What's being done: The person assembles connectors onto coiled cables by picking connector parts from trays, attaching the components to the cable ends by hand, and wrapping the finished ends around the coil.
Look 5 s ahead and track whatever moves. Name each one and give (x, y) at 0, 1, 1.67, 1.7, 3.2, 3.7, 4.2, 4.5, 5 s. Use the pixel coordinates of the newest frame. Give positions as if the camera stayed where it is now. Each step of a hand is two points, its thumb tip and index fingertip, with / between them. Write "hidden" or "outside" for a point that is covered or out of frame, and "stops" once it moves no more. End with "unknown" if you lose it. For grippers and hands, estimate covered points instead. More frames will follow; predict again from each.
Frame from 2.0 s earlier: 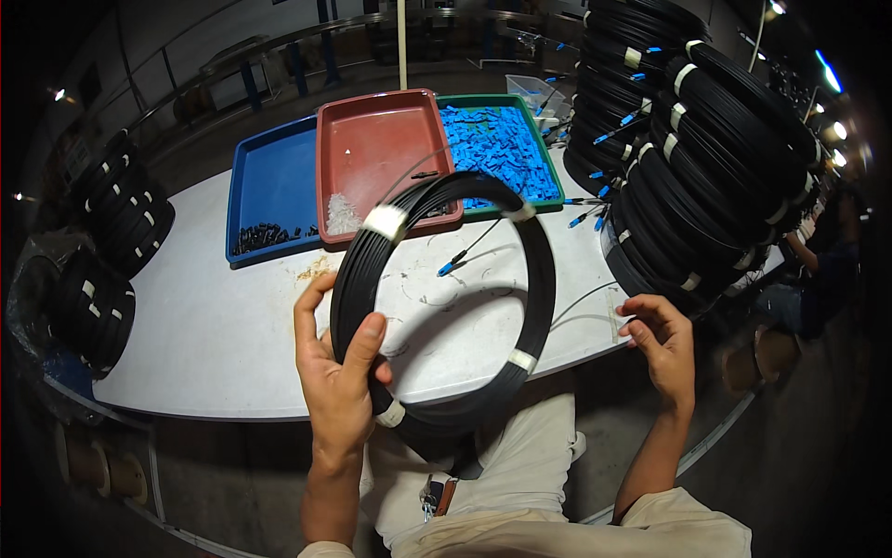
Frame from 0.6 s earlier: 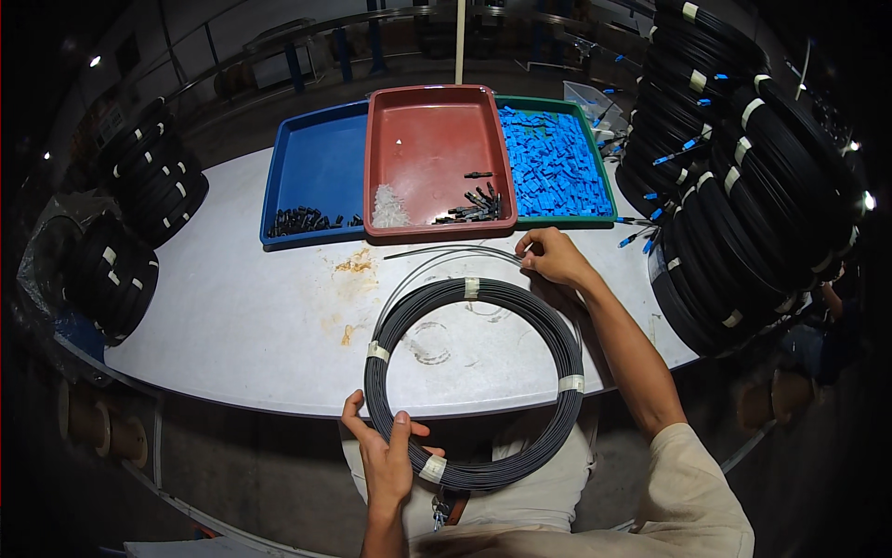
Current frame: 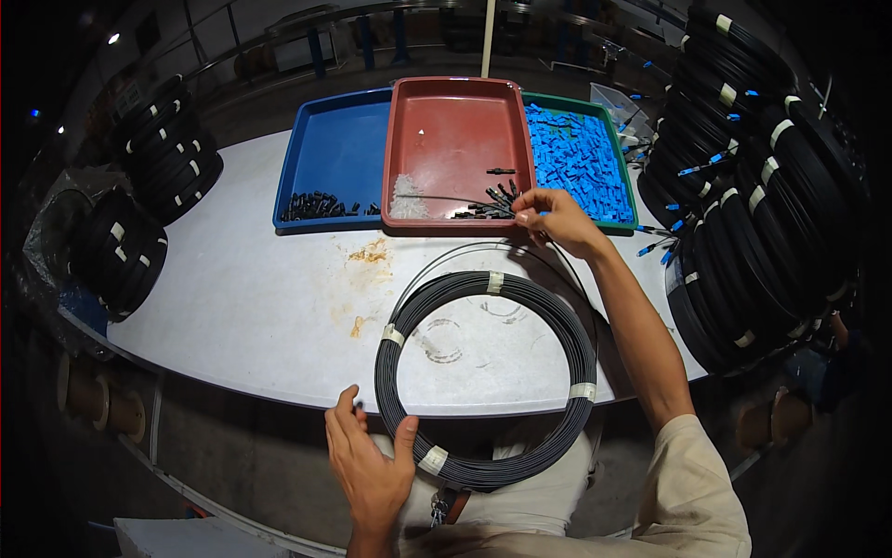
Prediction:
coiled black cable with tape bands: (485, 381) (487, 378) (483, 372) (479, 370) (487, 367) (491, 368) (482, 366) stops
small black connector cap: hidden hidden hidden hidden (400, 203) (457, 250) (420, 244) hidden hidden
left hand: (410, 416)/(352, 393) (407, 392)/(396, 340) (410, 358)/(408, 313) (403, 351)/(399, 309) (405, 213)/(393, 190) (451, 255)/(449, 243) (411, 248)/(412, 239) (295, 211)/(297, 203) (328, 221)/(335, 213)
right hand: (514, 216)/(512, 210) (449, 247)/(450, 245) (457, 249)/(458, 250) (458, 255)/(459, 255) (487, 236)/(487, 233) (498, 248)/(494, 244) (508, 254)/(505, 251) (513, 255)/(513, 256) (512, 260)/(516, 261)

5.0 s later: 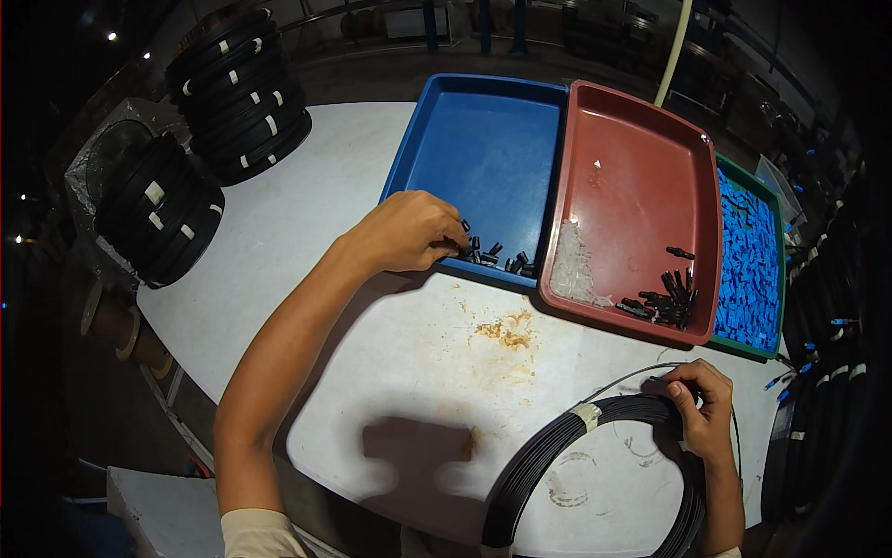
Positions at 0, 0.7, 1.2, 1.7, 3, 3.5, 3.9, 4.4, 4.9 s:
coiled black cable with tape bands: (595, 491) (596, 490) (595, 490) (595, 489) (595, 489) (594, 489) (598, 490) (597, 499) (605, 508)
small black connector cap: hidden hidden hidden hidden hidden hidden (442, 181) (610, 282) (654, 353)
left hand: (446, 250)/(458, 241) (399, 226)/(420, 224) (412, 175)/(423, 164) (405, 215)/(422, 206) (419, 217)/(433, 212) (419, 215)/(432, 209) (437, 193)/(437, 183) (602, 297)/(603, 273) (646, 367)/(650, 346)
right hand: (670, 383)/(671, 383) (667, 390)/(666, 387) (667, 391)/(667, 387) (668, 390)/(668, 386) (666, 392)/(666, 387) (666, 393)/(666, 389) (668, 389)/(668, 386) (672, 370)/(672, 365) (694, 365)/(690, 363)

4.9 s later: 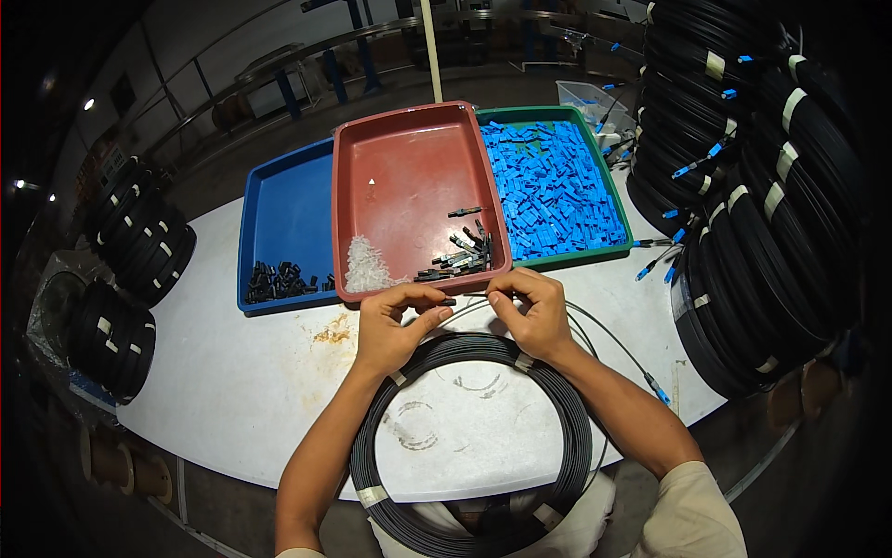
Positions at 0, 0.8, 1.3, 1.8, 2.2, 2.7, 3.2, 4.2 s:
small black connector cap: (449, 301) (450, 313) (450, 317) (453, 321) (462, 324) (462, 334) (459, 335) hidden
left hand: (447, 315)/(441, 297) (447, 323)/(443, 308) (447, 330)/(441, 313) (450, 330)/(446, 317) (456, 334)/(454, 320) (451, 336)/(453, 329) (454, 343)/(455, 332) (454, 219)/(461, 205)
right hand: (496, 295)/(494, 295) (492, 307)/(490, 307) (490, 312)/(488, 312) (489, 316)/(487, 315) (480, 322)/(480, 319) (468, 341)/(465, 324) (471, 344)/(464, 330) (469, 349)/(462, 342)

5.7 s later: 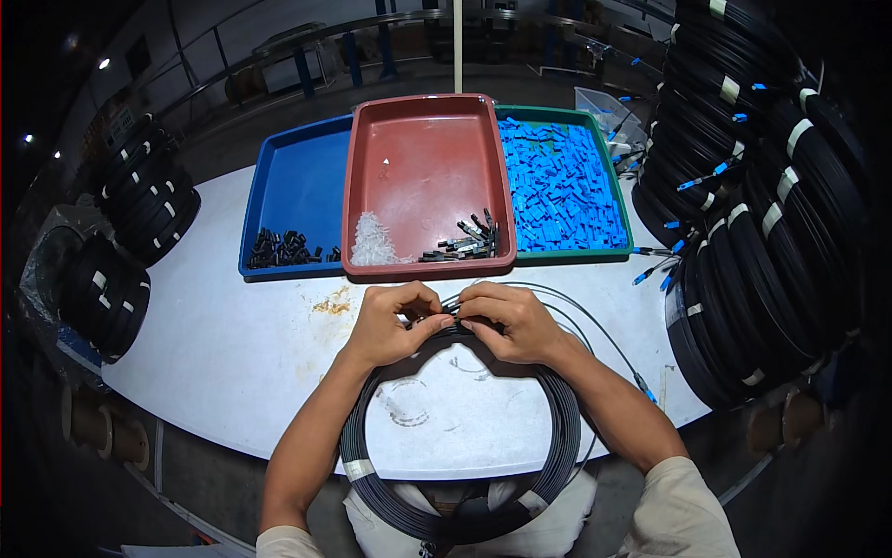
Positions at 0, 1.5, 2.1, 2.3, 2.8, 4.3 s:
left hand: (445, 317)/(434, 313) (438, 319)/(440, 295) (438, 319)/(433, 298) (436, 318)/(424, 301) (433, 315)/(427, 296) (447, 333)/(447, 312)

